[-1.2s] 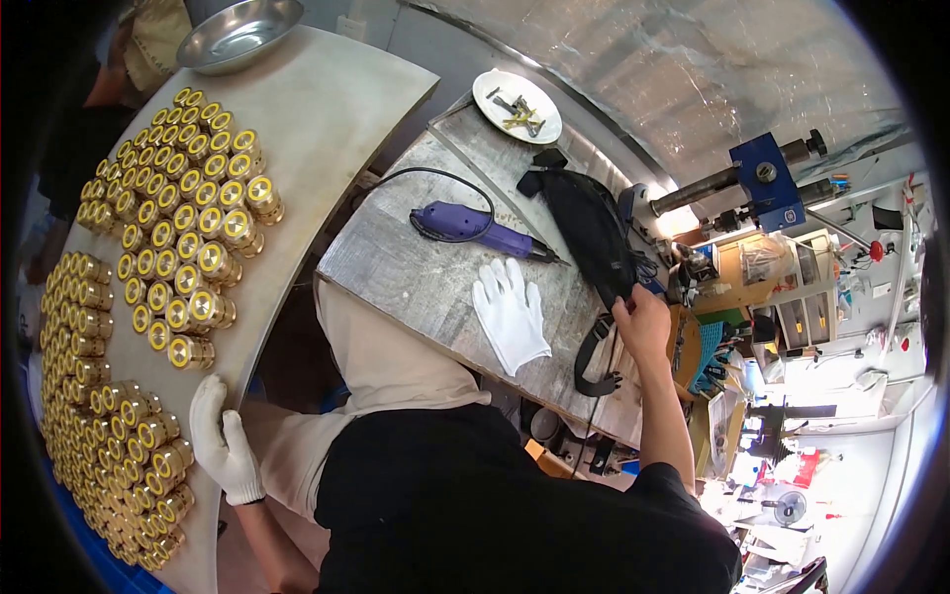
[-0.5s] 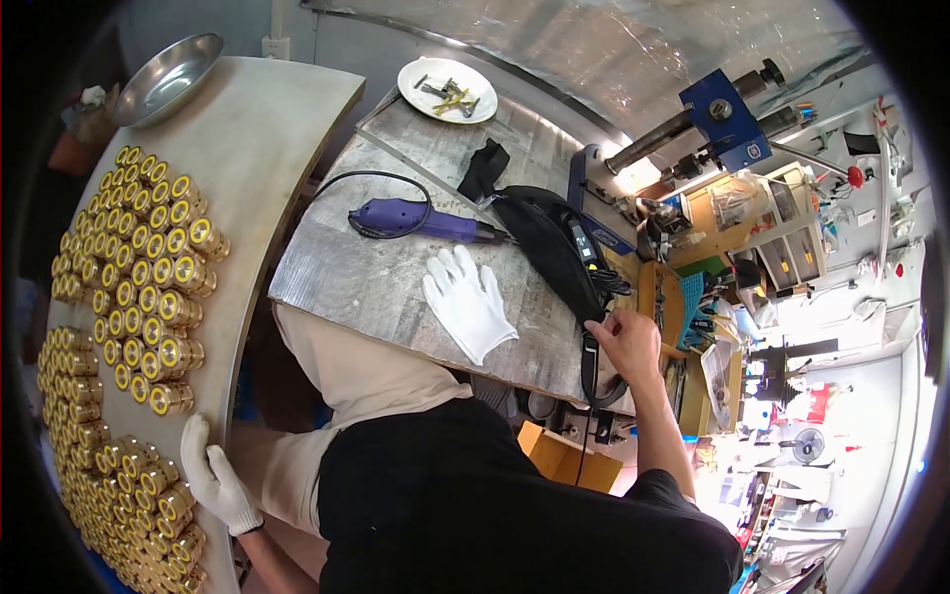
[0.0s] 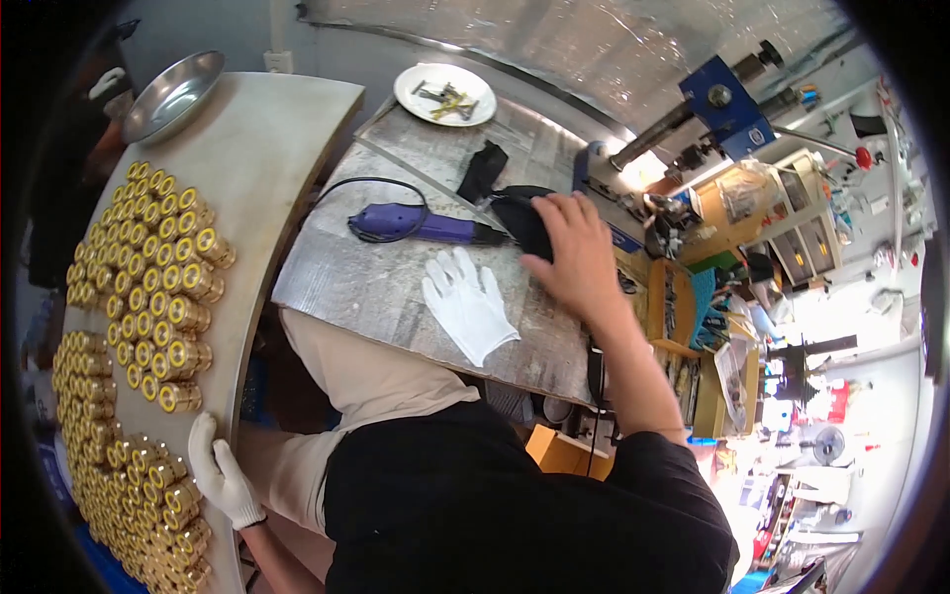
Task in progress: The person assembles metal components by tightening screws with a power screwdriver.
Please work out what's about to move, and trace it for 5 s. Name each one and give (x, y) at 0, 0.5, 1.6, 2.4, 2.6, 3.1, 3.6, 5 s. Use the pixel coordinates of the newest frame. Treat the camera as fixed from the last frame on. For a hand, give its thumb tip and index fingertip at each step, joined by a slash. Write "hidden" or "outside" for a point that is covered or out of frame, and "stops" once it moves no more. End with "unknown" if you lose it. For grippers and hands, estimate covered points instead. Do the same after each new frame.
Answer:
black waist bag: (537, 230) (583, 274) stops
purple rotary power tool: (420, 226) (420, 226) (411, 181) (370, 195) (373, 203) (371, 205) (363, 210) (375, 202)
small metal tool bit: (526, 239) (526, 239) (468, 128) (393, 99) (397, 106) (435, 82) hidden hidden
left hand: (217, 440)/(208, 420) (223, 437)/(214, 418) (411, 223)/(393, 202) (356, 176)/(352, 162) (365, 125)/(357, 126) (438, 87)/(429, 86) (449, 129)/(442, 109) (307, 274)/(293, 241)
right hand: (533, 260)/(541, 206) (560, 242)/(554, 203) (455, 188)/(462, 162) (377, 132)/(393, 110) (374, 147)/(387, 122) (381, 150)/(398, 131) (385, 141)/(415, 125) (694, 242)/(695, 247)

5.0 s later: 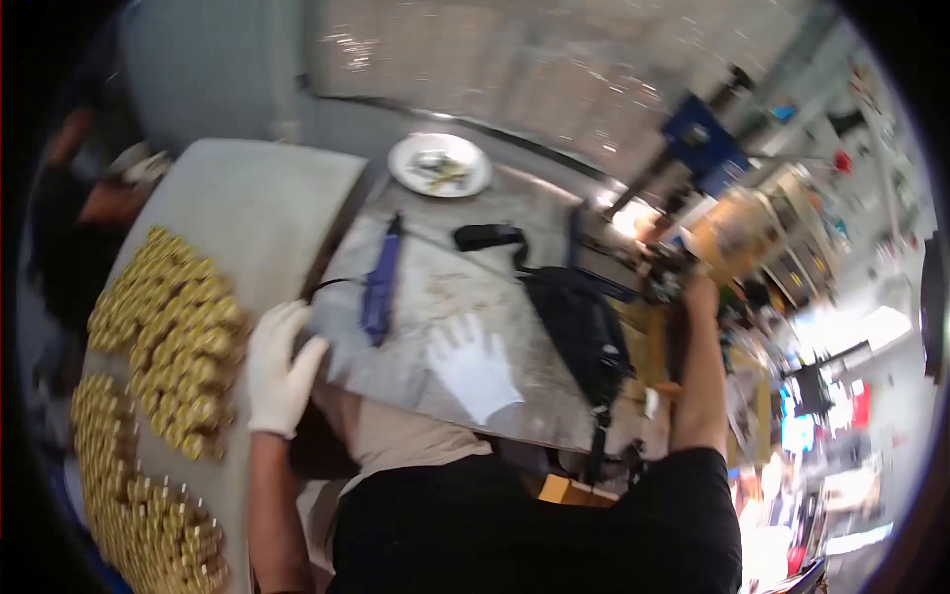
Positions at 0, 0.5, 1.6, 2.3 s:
purple rotary power tool: (382, 282) (382, 282) (351, 286) (344, 290)
grey wheel attachment with shaft: hidden (587, 266) (287, 219) hidden
left hand: (322, 341)/(308, 310) (378, 341)/(366, 300) (273, 185)/(279, 166) (313, 183)/(331, 175)
right hand: (694, 281)/(696, 286) (623, 259)/(621, 261) (336, 287)/(331, 216) (330, 301)/(320, 229)

